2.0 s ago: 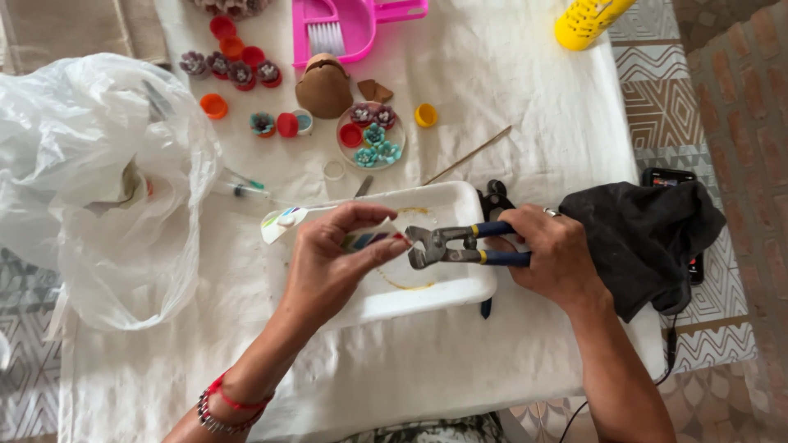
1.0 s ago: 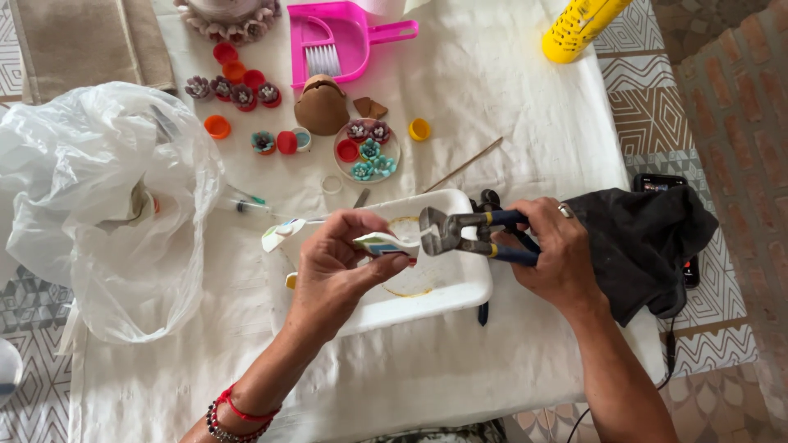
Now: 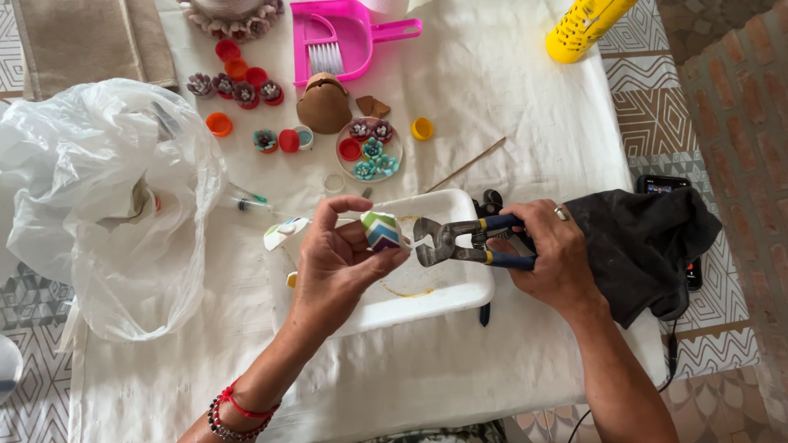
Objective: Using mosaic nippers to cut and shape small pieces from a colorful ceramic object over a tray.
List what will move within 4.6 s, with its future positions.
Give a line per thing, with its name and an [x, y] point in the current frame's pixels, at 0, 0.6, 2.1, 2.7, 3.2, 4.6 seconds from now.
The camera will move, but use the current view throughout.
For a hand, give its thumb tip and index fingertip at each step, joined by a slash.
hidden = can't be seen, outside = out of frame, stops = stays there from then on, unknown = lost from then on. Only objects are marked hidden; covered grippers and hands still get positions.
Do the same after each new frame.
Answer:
blue-handled mosaic nippers: [469, 241] [468, 248] [476, 236] [470, 244] [487, 232] [463, 252]
green and blue striped ceramic shard: [383, 231] [392, 235] [386, 233] [394, 244] [393, 242] [395, 254]
left hand: [401, 258]/[371, 209] [403, 258]/[396, 228] [401, 249]/[384, 223] [408, 258]/[398, 241] [406, 253]/[395, 234] [409, 260]/[404, 253]
right hand: [484, 237]/[499, 214] [483, 242]/[494, 221] [493, 241]/[508, 230] [481, 251]/[496, 224] [496, 246]/[513, 216] [480, 253]/[489, 235]

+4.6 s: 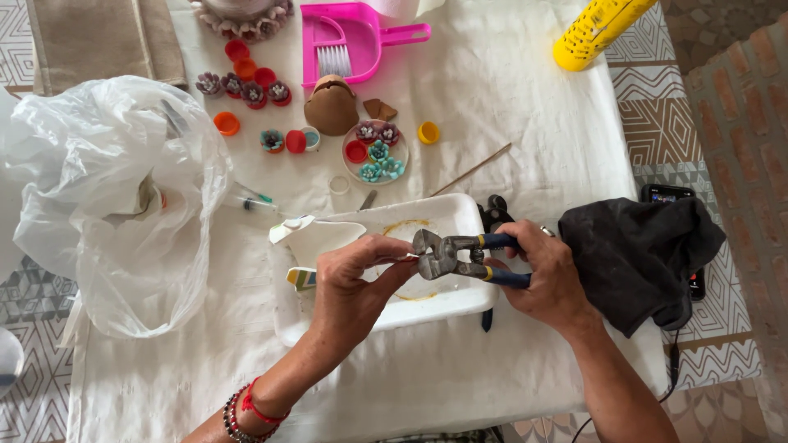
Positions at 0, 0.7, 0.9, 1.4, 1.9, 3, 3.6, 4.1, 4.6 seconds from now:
blue-handled mosaic nippers: [468, 257] [469, 259] [468, 263] [496, 248] [490, 258] [521, 258] [472, 252] [466, 253] [465, 252]
green and blue striped ceramic shard: [400, 257] [401, 259] [403, 260] [439, 267] [455, 261] [455, 275] [409, 250] [402, 249] [401, 246]
small red ceramic fragment: hidden hidden hidden [417, 256] [421, 253] hidden [408, 272] stops
left hand: [414, 264]/[410, 257] [417, 268]/[408, 261] [417, 269]/[409, 259] [426, 271]/[417, 253] [416, 260]/[421, 254] [454, 296]/[448, 264] [407, 258]/[405, 236] [408, 256]/[409, 242] [405, 254]/[406, 244]
right hand: [484, 259]/[494, 241] [488, 255]/[501, 257] [488, 258]/[502, 257] [489, 263]/[497, 246] [473, 270]/[486, 255] [464, 275]/[481, 266] [487, 267]/[494, 247] stops

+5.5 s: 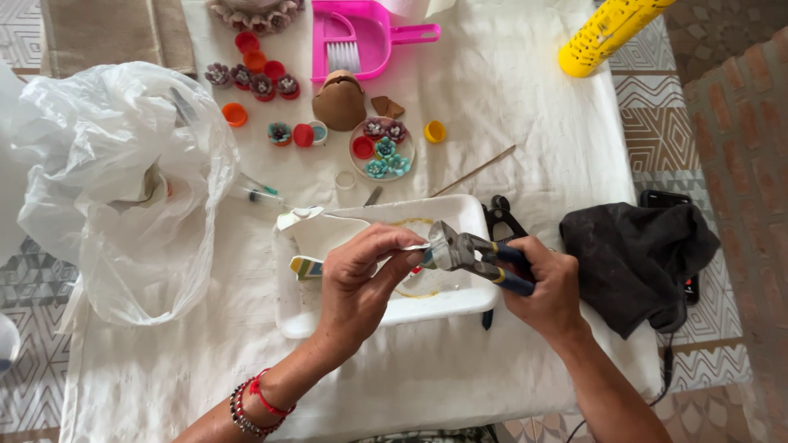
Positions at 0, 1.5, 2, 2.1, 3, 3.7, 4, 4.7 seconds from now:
left hand: [419, 255]/[419, 245] [420, 253]/[415, 223] [418, 251]/[415, 235] [418, 251]/[415, 235] [419, 254]/[416, 240] [418, 252]/[418, 233] stops
right hand: [493, 260]/[499, 263] [488, 269]/[499, 241] [485, 271]/[497, 240] [484, 270]/[498, 239] [486, 268]/[495, 243] [488, 271]/[492, 251] [489, 274]/[489, 253] [483, 267]/[491, 231]

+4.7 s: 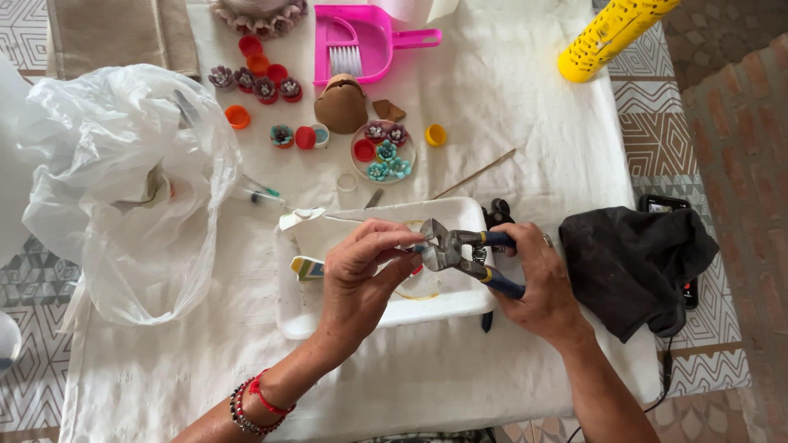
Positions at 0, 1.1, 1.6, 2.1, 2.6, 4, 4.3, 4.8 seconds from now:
right hand: [483, 268]/[490, 232] [487, 279]/[489, 255] [487, 277]/[489, 257] [486, 274]/[489, 239] [489, 277]/[484, 236] [494, 280]/[489, 253] [492, 277]/[491, 257] [487, 277]/[491, 257]

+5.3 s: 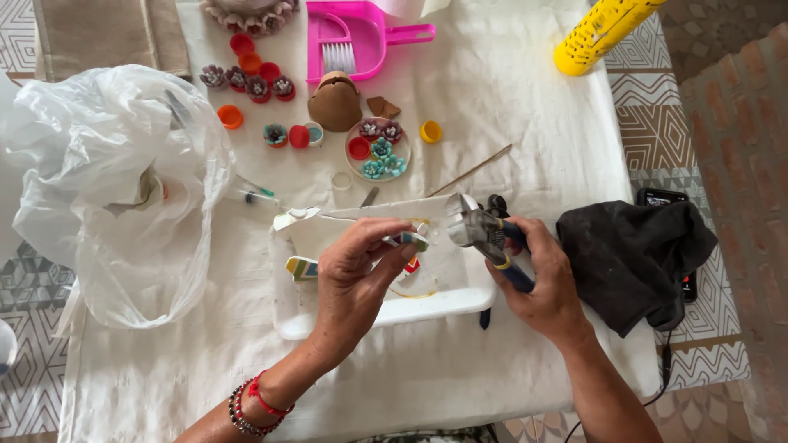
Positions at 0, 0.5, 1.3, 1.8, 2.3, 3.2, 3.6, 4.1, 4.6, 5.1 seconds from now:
blue-handled mosaic nippers: [490, 240] [486, 236] [483, 238] [484, 238] [469, 246] [467, 251] stops
green and blue striped ceramic shard: [411, 240] [408, 239] [407, 237] [408, 233] [404, 241] [404, 242] [405, 244] [399, 246] stops
left hand: [413, 248]/[411, 227] [411, 249]/[400, 218] [403, 244]/[390, 229] [404, 241]/[394, 217] [416, 252]/[413, 222] stops
right hand: [488, 259]/[501, 225] [482, 259]/[503, 221] [480, 262]/[499, 227] [482, 263]/[499, 227] [474, 272]/[490, 230] [480, 273]/[490, 252] [484, 272]/[490, 256] [479, 276]/[485, 245] [479, 278]/[482, 250] [477, 277]/[482, 255]

